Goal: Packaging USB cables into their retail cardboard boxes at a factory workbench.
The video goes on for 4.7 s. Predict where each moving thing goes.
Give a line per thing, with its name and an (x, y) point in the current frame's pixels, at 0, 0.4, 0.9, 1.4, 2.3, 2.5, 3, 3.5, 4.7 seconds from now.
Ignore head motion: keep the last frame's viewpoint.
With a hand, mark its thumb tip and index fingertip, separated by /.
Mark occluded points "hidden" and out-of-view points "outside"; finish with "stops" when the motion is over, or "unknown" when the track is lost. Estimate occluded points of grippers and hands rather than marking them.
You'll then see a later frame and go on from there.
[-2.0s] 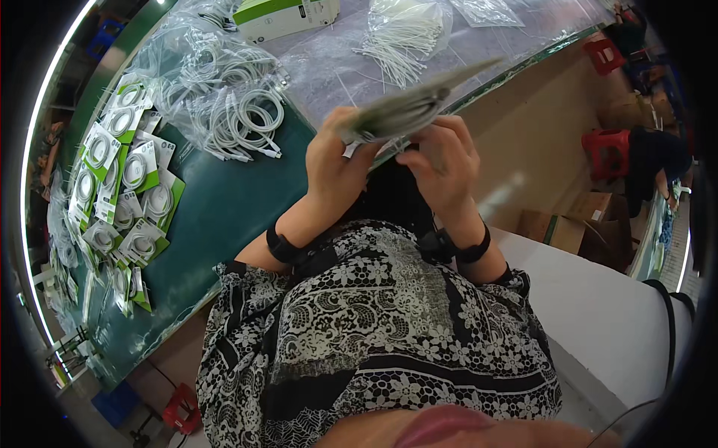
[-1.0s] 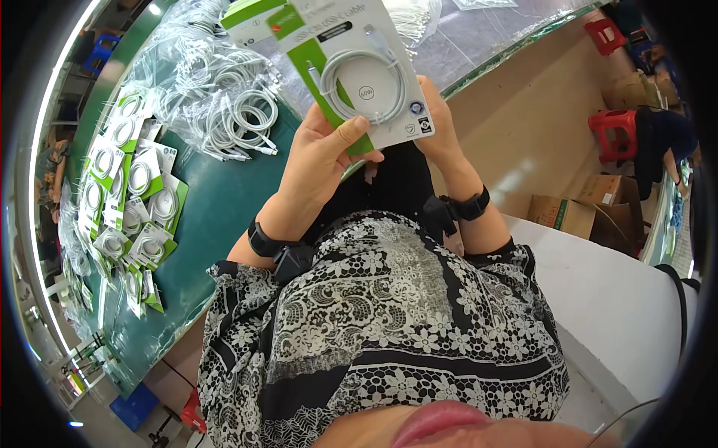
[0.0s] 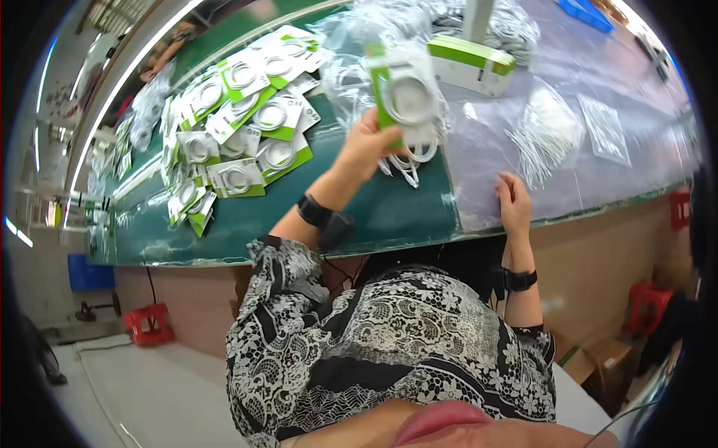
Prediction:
green and white retail card with attached cable: (404, 95) (392, 103) (434, 157) (431, 151) (213, 79) (254, 87) stops
left hand: (400, 129)/(401, 111) (364, 143)/(367, 122) (405, 187)/(412, 170) (405, 186)/(408, 171) (215, 84)/(223, 81) (210, 73)/(216, 69) (412, 69)/(409, 53) (415, 39)/(408, 17) (410, 42)/(406, 37)
right hand: (502, 185)/(500, 174) (464, 129)/(455, 117) (438, 143)/(432, 135) (434, 128)/(435, 126) (477, 209)/(472, 199) (475, 213)/(470, 207) (468, 220)/(462, 211) (427, 180)/(420, 170) (423, 172)/(425, 168)

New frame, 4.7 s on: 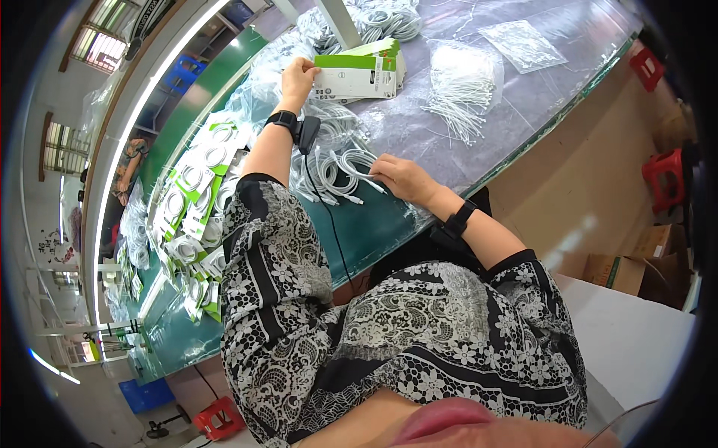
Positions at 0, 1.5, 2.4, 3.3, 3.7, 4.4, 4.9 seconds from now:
green and white retail card: (355, 78) (431, 106) (429, 128) (428, 139) (440, 156) (418, 147) (432, 158)
coiled white USB cable: (360, 166) (420, 112) (420, 130) (420, 142) (442, 161) (417, 150) (427, 162)
left hand: (317, 69)/(312, 66) (379, 111)/(403, 109) (413, 141)/(412, 137) (408, 147)/(407, 143) (429, 165)/(422, 158) (408, 154)/(408, 145) (421, 165)/(420, 156)
right hand: (376, 178)/(375, 173) (440, 138)/(422, 119) (424, 169)/(424, 150) (441, 169)/(423, 149) (412, 119)/(421, 112) (421, 153)/(432, 133) (426, 183)/(405, 149)

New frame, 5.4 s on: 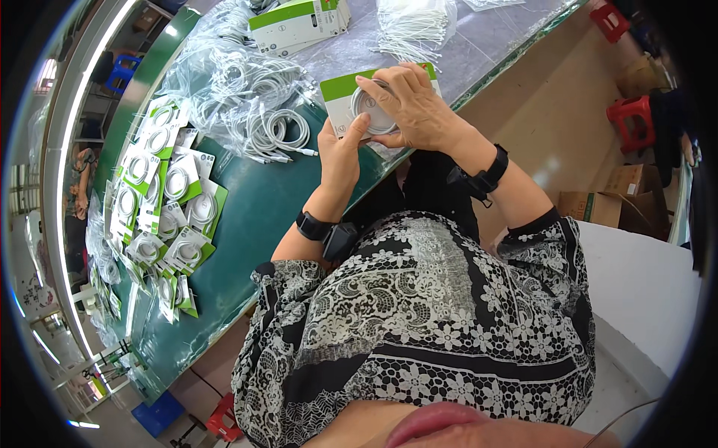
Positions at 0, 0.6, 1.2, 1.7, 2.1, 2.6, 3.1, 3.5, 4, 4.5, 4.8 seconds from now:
green and white retail card: (377, 99) (376, 102) (375, 111) (373, 115) (368, 108) (366, 102) (371, 105) (377, 113) (374, 115) (369, 123) (368, 123)
coiled white USB cable: (376, 108) (377, 110) (378, 118) (375, 117) (371, 107) (367, 106) (376, 111) (382, 120) (388, 113) (381, 124) (377, 122)
left hand: (363, 115)/(360, 106) (367, 111)/(364, 104) (364, 113)/(363, 107) (362, 120)/(363, 112) (359, 118)/(359, 109) (353, 117)/(350, 105) (364, 126)/(356, 114) (373, 134)/(365, 119) (367, 136)/(371, 119) (381, 133)/(380, 121) (373, 131)/(371, 119)
right hand: (378, 134)/(362, 80) (383, 132)/(369, 85) (384, 148)/(375, 92) (389, 140)/(368, 100) (384, 133)/(397, 80) (393, 128)/(401, 126) (381, 113)/(397, 83) (391, 101)/(403, 101) (400, 95)/(411, 91) (393, 105)/(404, 103) (393, 142)/(391, 115)

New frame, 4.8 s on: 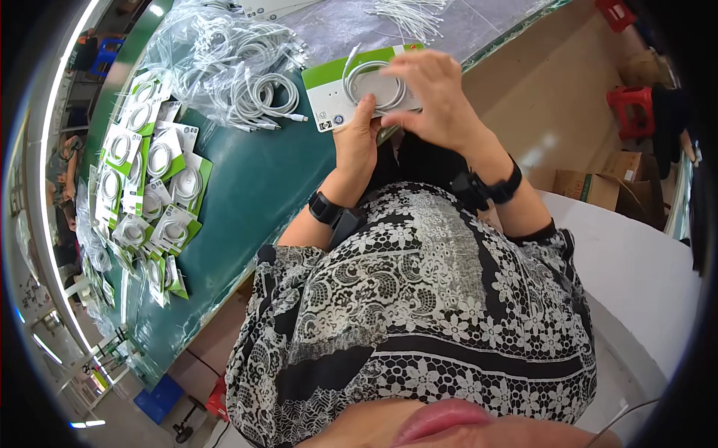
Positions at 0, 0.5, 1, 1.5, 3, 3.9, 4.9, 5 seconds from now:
green and white retail card: (363, 87) (370, 86) (380, 89) (372, 107) (371, 31) (328, 29) (313, 14) (314, 15)
coiled white USB cable: (374, 86) (375, 90) (377, 85) (368, 101) (346, 34) (320, 24) (299, 23) (301, 22)
thin white cable tie: hidden hidden hidden hidden (386, 67) (357, 55) (346, 53) (348, 54)
left hand: (369, 96)/(366, 84) (367, 108)/(374, 94) (374, 112)/(381, 94) (366, 118)/(369, 106) (340, 47)/(359, 37) (317, 48)/(327, 44) (301, 54)/(313, 47) (304, 53)/(314, 48)
right hand: (391, 108)/(390, 79) (412, 115)/(398, 108) (407, 109)/(395, 104) (390, 124)/(388, 115) (401, 74)/(400, 67) (386, 67)/(390, 66) (368, 61)/(384, 64) (372, 62)/(381, 64)

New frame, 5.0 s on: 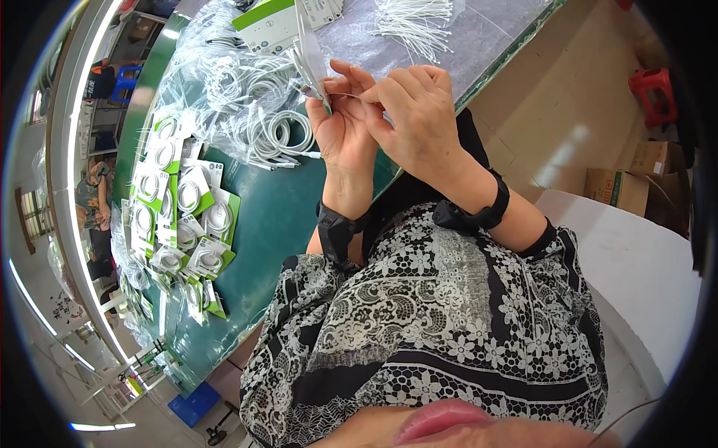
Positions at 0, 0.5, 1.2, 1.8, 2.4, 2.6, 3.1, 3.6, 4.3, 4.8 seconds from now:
green and white retail card: (311, 56) (363, 41) (374, 46) (375, 47) (407, 66) (393, 69) (380, 69) (383, 73) (447, 102) (481, 121)
coiled white USB cable: (300, 65) (337, 57) (347, 56) (349, 57) (377, 63) (369, 65) (366, 62) (377, 70) (487, 122) (543, 167)
thin white cable tie: (347, 95) (372, 87) hidden hidden (395, 110) (395, 115) (395, 114) (402, 112) hidden hidden
left hand: (308, 95)/(316, 89) (331, 82)/(347, 63) (343, 74)/(361, 58) (344, 76)/(363, 59) (378, 85)/(395, 78) (372, 86)/(381, 75) (372, 90)/(372, 73) (385, 98)/(387, 83) (429, 127)/(413, 95) (432, 126)/(440, 102)
right hand: (372, 100)/(379, 102) (377, 88)/(378, 84) (405, 87)/(398, 79) (407, 87)/(401, 80) (420, 92)/(419, 73) (442, 91)/(443, 77) (434, 99)/(417, 76) (419, 108)/(402, 92) (423, 125)/(430, 91) (442, 116)/(432, 72)

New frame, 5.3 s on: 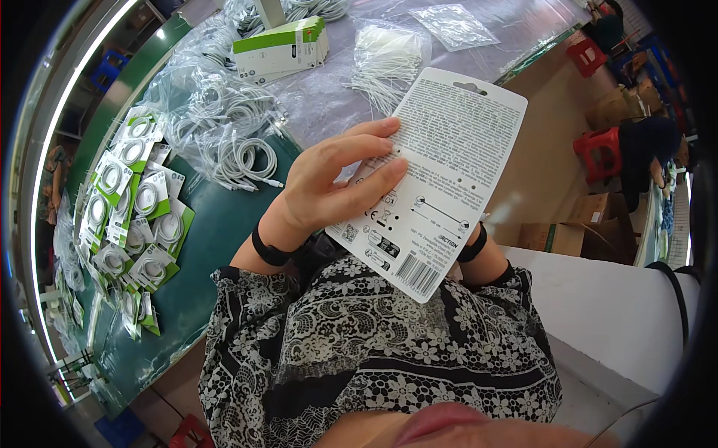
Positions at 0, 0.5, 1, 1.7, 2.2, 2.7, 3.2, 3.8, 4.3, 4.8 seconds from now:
green and white retail card: (432, 181) (387, 124) (362, 107) (355, 109) (361, 115) (353, 114) (372, 129) (371, 128) (370, 128) (357, 123)
coiled white USB cable: (442, 167) (405, 133) (374, 112) (372, 113) (381, 117) (353, 116) (370, 131) (367, 130) (359, 132) (346, 119)
thin white cable tie: hidden hidden (381, 144) (374, 142) (376, 140) (359, 147) (362, 164) (362, 162) (359, 164) (350, 144)
left hand: (390, 175)/(405, 163) (376, 145)/(369, 125) (356, 131)/(350, 113) (359, 133)/(345, 111) (367, 140)/(358, 127) (344, 137)/(344, 122) (357, 149)/(359, 137) (354, 148)/(354, 133) (351, 151)/(351, 132) (338, 141)/(344, 131)
right hand: (401, 173)/(382, 135) (390, 177)/(394, 172) (387, 137)/(392, 129) (384, 141)/(387, 136) (384, 142)/(386, 131) (432, 133)/(439, 122) (373, 153)/(376, 135) (376, 148)/(378, 132) (363, 158)/(365, 137) (406, 154)/(410, 146)

